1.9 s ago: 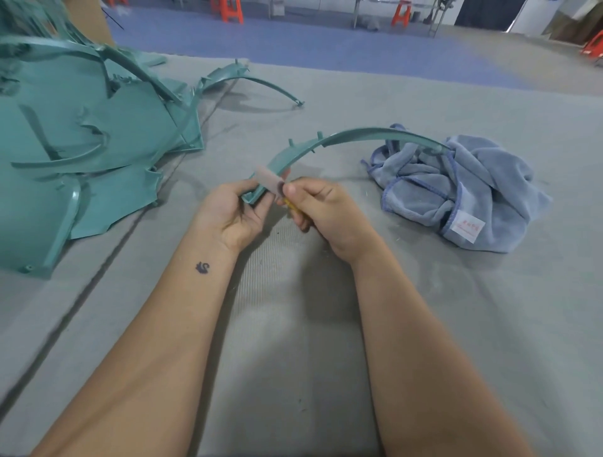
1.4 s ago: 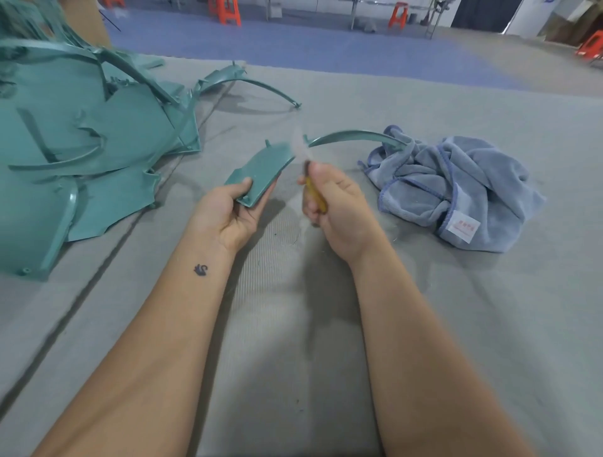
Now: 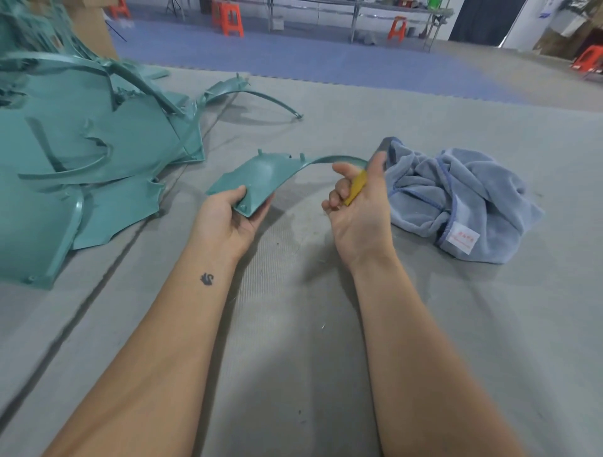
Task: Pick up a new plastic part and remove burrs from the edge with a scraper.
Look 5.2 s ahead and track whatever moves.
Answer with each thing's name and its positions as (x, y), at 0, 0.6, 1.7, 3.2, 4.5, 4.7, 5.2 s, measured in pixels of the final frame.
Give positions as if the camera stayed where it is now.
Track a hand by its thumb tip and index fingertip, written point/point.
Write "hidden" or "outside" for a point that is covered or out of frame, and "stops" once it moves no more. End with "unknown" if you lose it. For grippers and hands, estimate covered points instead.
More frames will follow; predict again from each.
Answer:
teal plastic part with curved arm: (264, 177) (291, 177) (277, 173) (275, 164) (272, 160) (274, 161) (307, 132)
yellow-handled scraper blade: (366, 175) (347, 173) (356, 171) (379, 171) (331, 167) (334, 166) (298, 169)
left hand: (251, 189)/(250, 178) (302, 199)/(277, 150) (268, 186)/(276, 159) (259, 182)/(265, 152) (260, 177)/(260, 148) (263, 180)/(263, 149) (274, 165)/(284, 151)
right hand: (368, 155)/(333, 172) (313, 182)/(331, 201) (363, 178)/(350, 186) (379, 183)/(371, 193) (343, 165)/(316, 171) (342, 168)/(310, 170) (303, 171)/(293, 180)

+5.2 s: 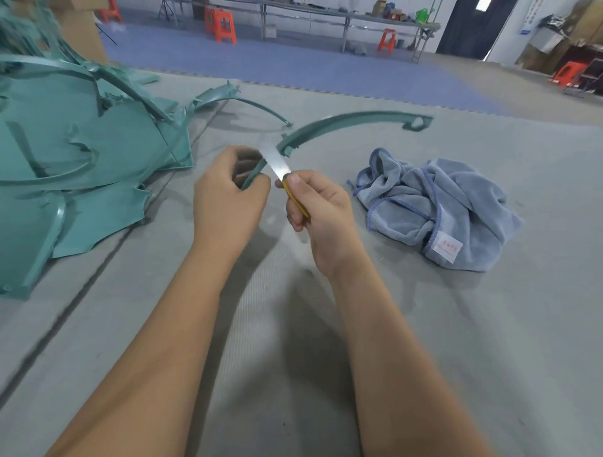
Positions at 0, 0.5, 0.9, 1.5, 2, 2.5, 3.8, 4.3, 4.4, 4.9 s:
teal plastic part with curved arm: (294, 141) (297, 173) (296, 161) (266, 172) (231, 157) (264, 183) (270, 185) (264, 169) stops
yellow-handled scraper blade: (285, 177) (334, 154) (286, 181) (350, 186) (347, 181) (356, 165) hidden (321, 185) (324, 183) (312, 187)
left hand: (261, 173)/(271, 159) (280, 184)/(285, 167) (268, 184)/(280, 184) (246, 191)/(253, 172) (215, 162)/(218, 143) (237, 187)/(237, 176) (260, 195)/(269, 187) (240, 191)/(241, 179) stops
right hand: (290, 179)/(279, 188) (343, 158)/(332, 173) (295, 182)/(290, 201) (352, 192)/(341, 197) (338, 186)/(342, 190) (361, 181)/(335, 182) (286, 186)/(280, 188) (331, 188)/(318, 202) (332, 186)/(318, 203) (319, 194)/(316, 215)

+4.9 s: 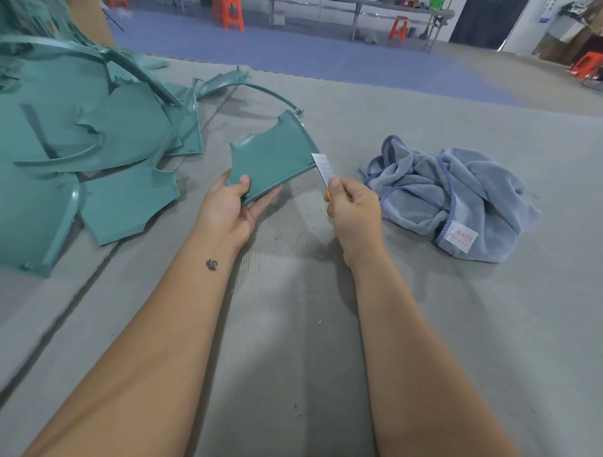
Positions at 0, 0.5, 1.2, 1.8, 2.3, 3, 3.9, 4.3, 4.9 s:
teal plastic part with curved arm: (273, 155) (277, 156) (273, 158) (276, 157) (279, 155) (288, 159) (280, 146) (281, 148) (276, 151)
yellow-handled scraper blade: (324, 174) (330, 175) (322, 172) (311, 178) (288, 188) (313, 182) (277, 207) (308, 179) (308, 178)
left hand: (249, 179)/(250, 165) (252, 180)/(252, 165) (254, 180)/(254, 165) (254, 181)/(254, 165) (253, 180)/(257, 165) (265, 181)/(267, 170) (259, 183)/(263, 174) stops
right hand: (331, 181)/(328, 203) (335, 177)/(325, 196) (330, 180)/(325, 201) (320, 184)/(318, 206) (301, 191)/(302, 214) (325, 170)/(301, 197) (288, 204)/(289, 219) (318, 184)/(311, 198) (319, 183)/(312, 198)

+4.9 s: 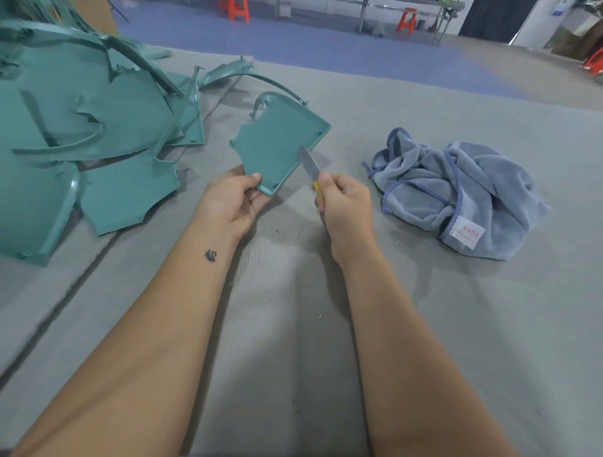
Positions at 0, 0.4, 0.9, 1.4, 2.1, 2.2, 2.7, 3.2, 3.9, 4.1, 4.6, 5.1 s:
teal plastic part with curved arm: (279, 141) (271, 132) (281, 135) (287, 137) (296, 151) (301, 152) (295, 147) stops
yellow-handled scraper blade: (311, 170) (279, 201) (276, 201) (274, 199) (358, 151) (372, 156) (355, 144) (298, 178) (315, 159) (305, 170) (296, 179) (311, 167)
left hand: (261, 178)/(267, 163) (257, 174)/(268, 162) (264, 176)/(275, 170) (266, 179)/(278, 173) (267, 189)/(276, 183) (268, 190)/(277, 182) (266, 184)/(272, 177) (265, 183)/(277, 173) (267, 187)/(278, 183) stops
right hand: (323, 176)/(315, 191) (291, 194)/(294, 214) (289, 197)/(289, 210) (289, 194)/(287, 206) (361, 162)/(350, 171) (377, 162)/(365, 171) (361, 158)/(356, 157) (304, 184)/(301, 182) (320, 171)/(319, 167) (313, 180)/(311, 175) (301, 188)/(300, 186) (315, 178)/(316, 175)

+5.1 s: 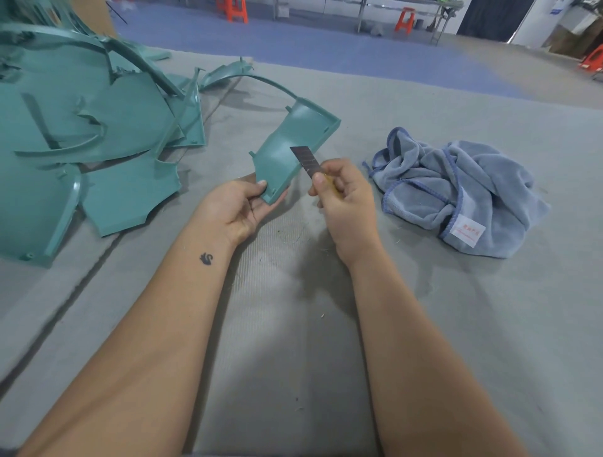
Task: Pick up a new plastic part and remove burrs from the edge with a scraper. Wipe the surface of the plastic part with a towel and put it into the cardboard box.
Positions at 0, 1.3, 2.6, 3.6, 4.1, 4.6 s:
teal plastic part with curved arm: (292, 144) (286, 145) (294, 126) (319, 163) (273, 175) (277, 160)
yellow-handled scraper blade: (311, 166) (332, 221) stops
blue towel: (457, 194) (465, 184) (426, 193) (437, 193) (420, 197) (406, 195)
left hand: (268, 186)/(279, 180) (255, 171)/(256, 150) (292, 172)/(300, 153) (294, 188)/(271, 132) (259, 144)/(308, 152) (236, 147)/(289, 157)
right hand: (315, 177)/(316, 174) (430, 206)/(425, 200) (328, 173)/(325, 189) (370, 167)/(365, 163) (289, 181)/(288, 184) (259, 198)/(247, 181)

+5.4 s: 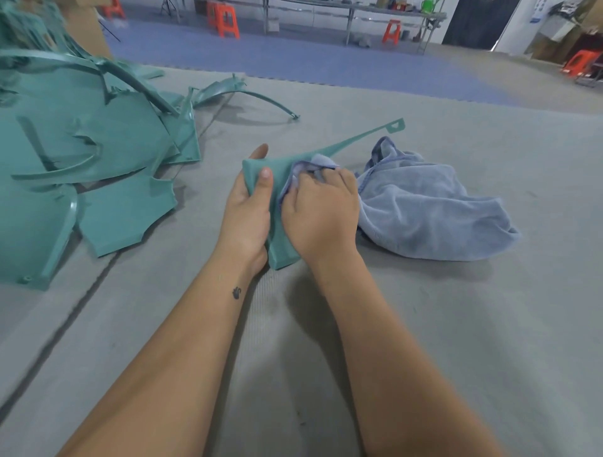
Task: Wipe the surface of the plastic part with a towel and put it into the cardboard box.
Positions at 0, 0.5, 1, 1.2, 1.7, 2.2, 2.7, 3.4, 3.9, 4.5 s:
teal plastic part with curved arm: (278, 193) (289, 191) (276, 198) (282, 195) (300, 158) (263, 215) (267, 198) (262, 182) (262, 193) (252, 183)
blue towel: (415, 205) (421, 205) (414, 206) (417, 205) (392, 204) (406, 209) (411, 214) (408, 213) (409, 215) (418, 216)
left hand: (266, 167)/(266, 144) (279, 165)/(282, 141) (260, 167)/(265, 152) (265, 168)/(273, 151) (213, 165)/(258, 160) (226, 171)/(257, 164) (251, 185)/(251, 171) (236, 185)/(231, 171) (237, 183)/(233, 169) (212, 171)/(206, 158)
right hand: (297, 186)/(305, 186) (313, 181)/(327, 150) (296, 190)/(307, 165) (297, 183)/(316, 153) (260, 214)/(243, 186) (280, 201)/(272, 187) (283, 210)/(293, 224) (265, 224)/(263, 233) (285, 216)/(279, 217) (327, 182)/(329, 194)

